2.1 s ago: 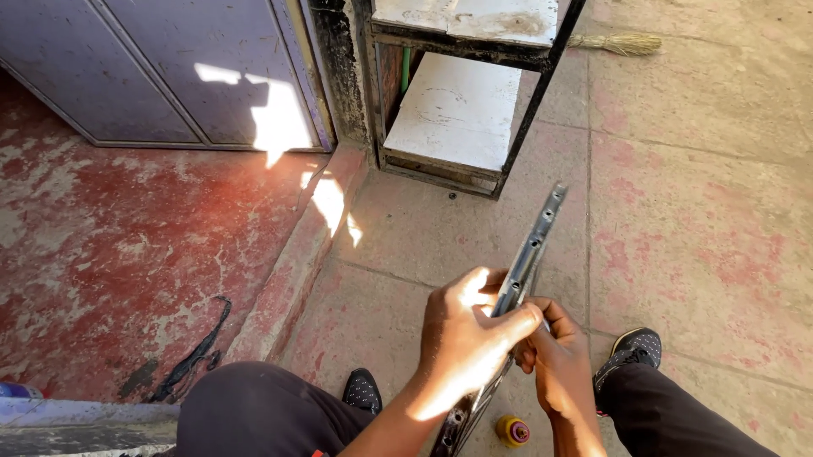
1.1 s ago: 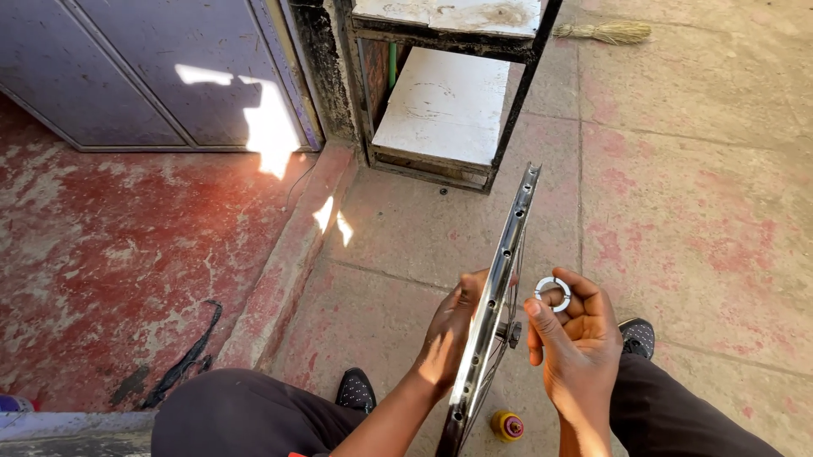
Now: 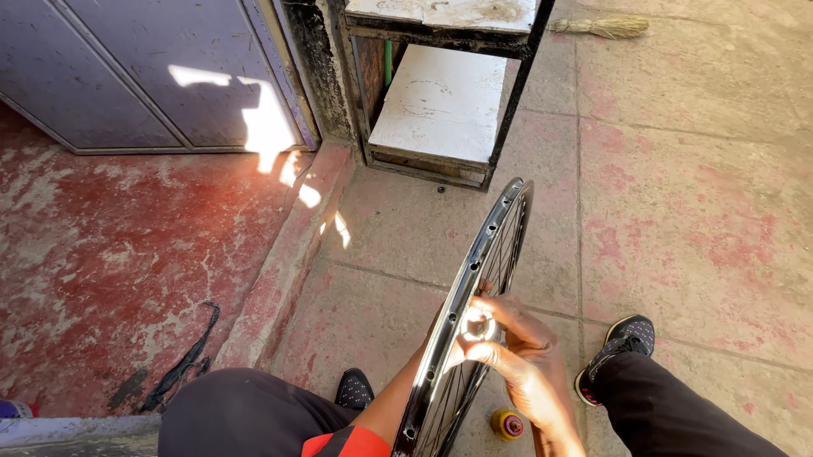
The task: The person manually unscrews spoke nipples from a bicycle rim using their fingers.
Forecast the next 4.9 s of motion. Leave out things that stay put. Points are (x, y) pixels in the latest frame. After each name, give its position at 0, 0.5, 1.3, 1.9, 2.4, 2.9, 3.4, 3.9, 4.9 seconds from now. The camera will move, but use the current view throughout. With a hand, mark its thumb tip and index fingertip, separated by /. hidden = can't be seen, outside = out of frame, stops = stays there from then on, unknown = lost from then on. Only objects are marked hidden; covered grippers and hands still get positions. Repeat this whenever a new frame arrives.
silver ring-shaped spoke wrench: (478, 325) (460, 321) (461, 324) (467, 321) (466, 313) (471, 319) (475, 324) (465, 324) hidden
left hand: (485, 305)/(496, 286) (473, 311)/(489, 283) (454, 314)/(482, 288) (457, 300)/(490, 289) (465, 304)/(486, 294) (440, 333)/(493, 289) (492, 300)/(506, 299) (449, 309)/(484, 291) (469, 295)/(487, 292)
right hand: (469, 350)/(469, 306) (450, 339)/(449, 294) (472, 326)/(440, 299) (478, 316)/(446, 304) (471, 316)/(453, 303) (436, 340)/(484, 326) (464, 329)/(464, 305) (449, 336)/(443, 312) (443, 338)/(460, 293)

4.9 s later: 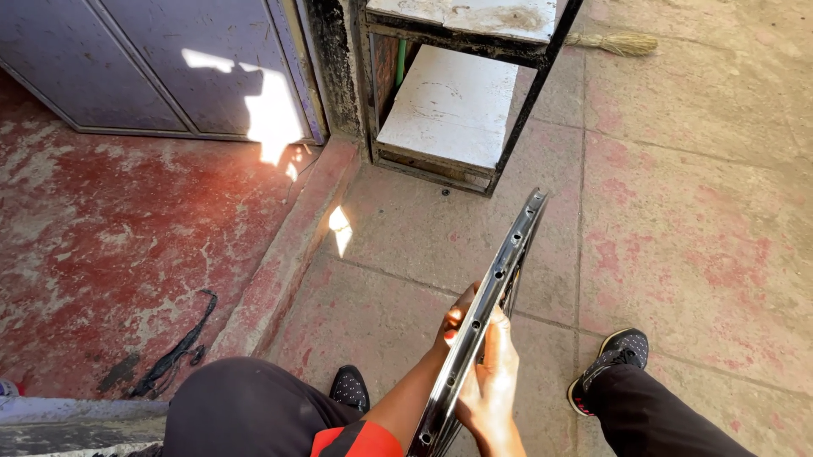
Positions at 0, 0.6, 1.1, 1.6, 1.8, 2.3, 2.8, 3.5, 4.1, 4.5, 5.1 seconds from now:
black spoked bicycle wheel: (478, 325) (491, 328) (478, 328) (472, 328) (504, 328) (528, 341) (519, 335) (514, 317) (493, 313) (483, 319) (482, 314)
silver ring-shaped spoke wrench: hidden hidden hidden hidden (489, 299) (540, 296) (544, 303) (549, 313) (522, 311) (519, 308) (494, 311)
left hand: (472, 297)/(490, 295) (489, 310)/(506, 311) (493, 302)/(498, 312) (433, 316)/(489, 301) (503, 316)/(503, 308) (514, 290)/(525, 279) (535, 262)/(513, 316) (533, 319)/(506, 324) (491, 266)/(481, 304) (481, 256)/(485, 285) (485, 245)/(464, 301)
right hand: (451, 338)/(470, 295) (456, 337)/(481, 310) (484, 331)/(493, 314) (463, 339)/(455, 314) (495, 330)/(496, 307) (541, 310)/(538, 293) (520, 338)/(509, 322) (547, 318)/(541, 309) (521, 318)/(512, 306) (522, 325)/(506, 307) (477, 328)/(500, 309)

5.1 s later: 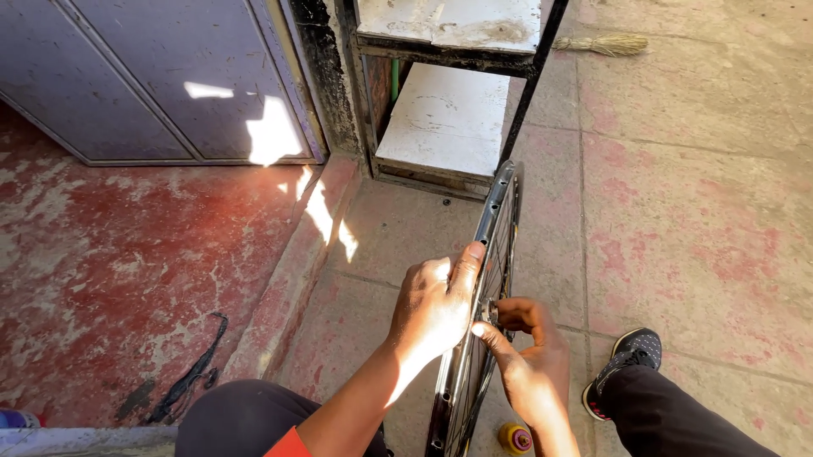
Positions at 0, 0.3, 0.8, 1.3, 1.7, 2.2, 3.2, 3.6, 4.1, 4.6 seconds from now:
black spoked bicycle wheel: (476, 317) (484, 321) (495, 318) (500, 317) (493, 320) (488, 320) (496, 319) (496, 318) (488, 319) (509, 315)
silver ring-shaped spoke wrench: (492, 314) (496, 320) (504, 327) (504, 324) (504, 322) (497, 322) hidden hidden hidden hidden
left hand: (475, 250)/(459, 305) (489, 266)/(475, 308) (487, 279)/(479, 308) (534, 306)/(502, 305) (502, 277)/(484, 321) (492, 274)/(489, 303) (500, 278)/(494, 312) (502, 281)/(493, 313) (496, 276)/(485, 315) (530, 321)/(500, 317)
right hand: (475, 332)/(498, 312) (472, 337)/(488, 302) (516, 334)/(488, 313) (521, 331)/(501, 312) (518, 322)/(493, 313) (503, 325)/(492, 303) (496, 328)/(484, 315) (515, 333)/(490, 308) (500, 327)/(493, 314) (518, 318)/(522, 304)

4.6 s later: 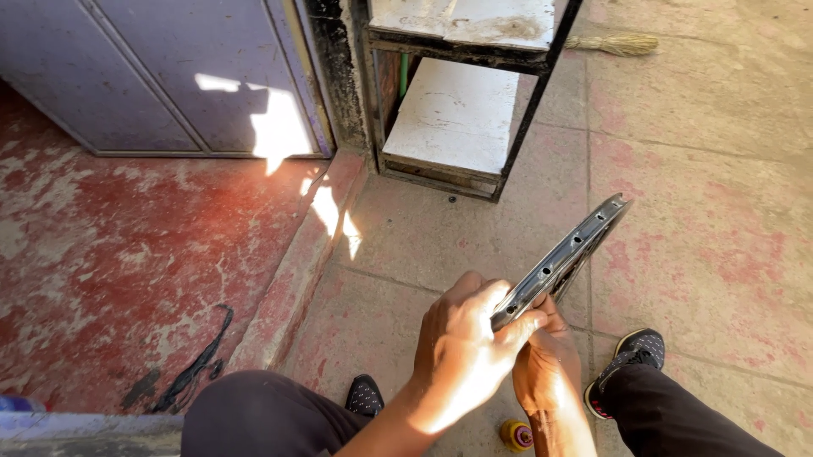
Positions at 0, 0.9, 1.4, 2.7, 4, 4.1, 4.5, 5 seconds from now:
black spoked bicycle wheel: (516, 314) (494, 308) (493, 314) (495, 313) (504, 314) (505, 313) (496, 313) (503, 313)
left hand: (539, 320)/(508, 315) (517, 302)/(495, 310) (516, 306)/(501, 315) (522, 303)/(503, 303) (536, 307)/(522, 295) (533, 312)/(522, 293) (524, 307)/(518, 291) (530, 305)/(521, 303)
right hand: (524, 317)/(528, 302) (495, 339)/(498, 315) (512, 317)/(496, 327) (503, 334)/(508, 308) (523, 320)/(531, 303) (522, 325)/(524, 309) (507, 327)/(497, 330) (524, 320)/(511, 308)

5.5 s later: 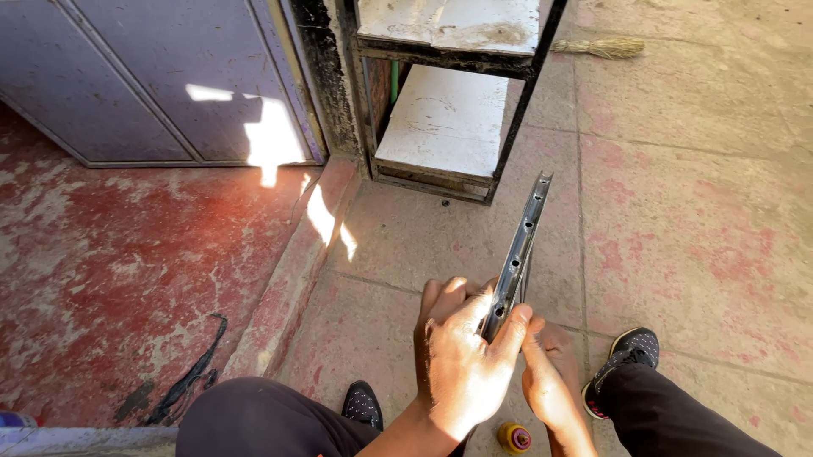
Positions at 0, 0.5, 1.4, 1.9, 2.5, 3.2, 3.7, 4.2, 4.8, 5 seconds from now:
left hand: (523, 312)/(515, 295) (528, 303)/(514, 284) (534, 310)/(524, 306) (516, 303)/(509, 297) (525, 305)/(509, 284) (524, 303)/(512, 300) (518, 298)/(499, 299) (522, 313)/(507, 294) (523, 302)/(511, 313) (524, 319)/(516, 314)
right hand: (529, 323)/(515, 352) (522, 313)/(504, 310) (519, 310)/(518, 308) (506, 317)/(490, 321) (524, 311)/(518, 306) (516, 317)/(520, 296) (499, 330)/(500, 308) (513, 314)/(500, 333) (510, 327)/(510, 305) (519, 323)/(506, 315)

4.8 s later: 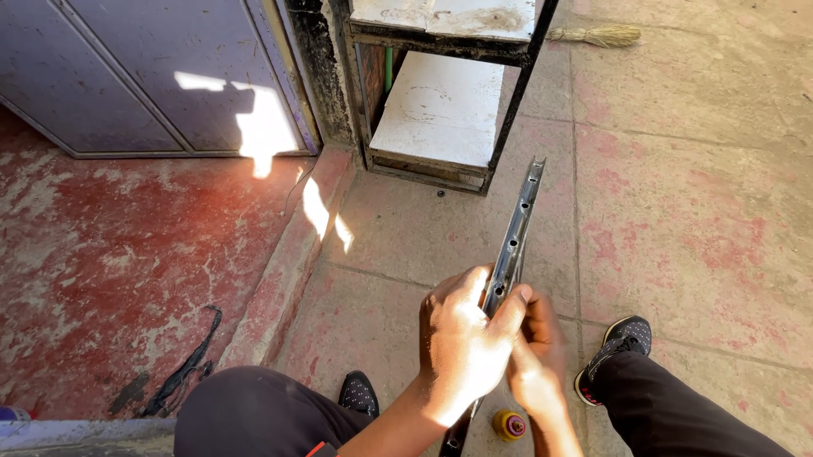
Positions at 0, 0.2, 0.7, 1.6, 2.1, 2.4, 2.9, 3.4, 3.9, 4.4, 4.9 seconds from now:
black spoked bicycle wheel: (494, 306) (499, 310) (510, 315) (516, 316) (509, 312) (515, 317) (509, 314) (499, 308) (518, 319) (508, 312) (507, 311)
left hand: (520, 293)/(507, 304) (520, 311)/(511, 306) (531, 315)/(529, 296) (545, 318)/(524, 294) (540, 312)/(516, 287) (543, 312)/(527, 296) (537, 308)/(515, 309) (531, 299)/(511, 291) (546, 323)/(538, 313) (533, 304)/(510, 315) (533, 300)/(518, 309)
right hand: (506, 319)/(506, 297) (514, 315)/(502, 307) (525, 308)/(526, 305) (527, 329)/(531, 297) (499, 327)/(512, 309) (537, 306)/(541, 299) (526, 326)/(508, 327) (504, 324)/(504, 316) (540, 326)/(528, 339) (530, 315)/(522, 311) (512, 329)/(511, 316)

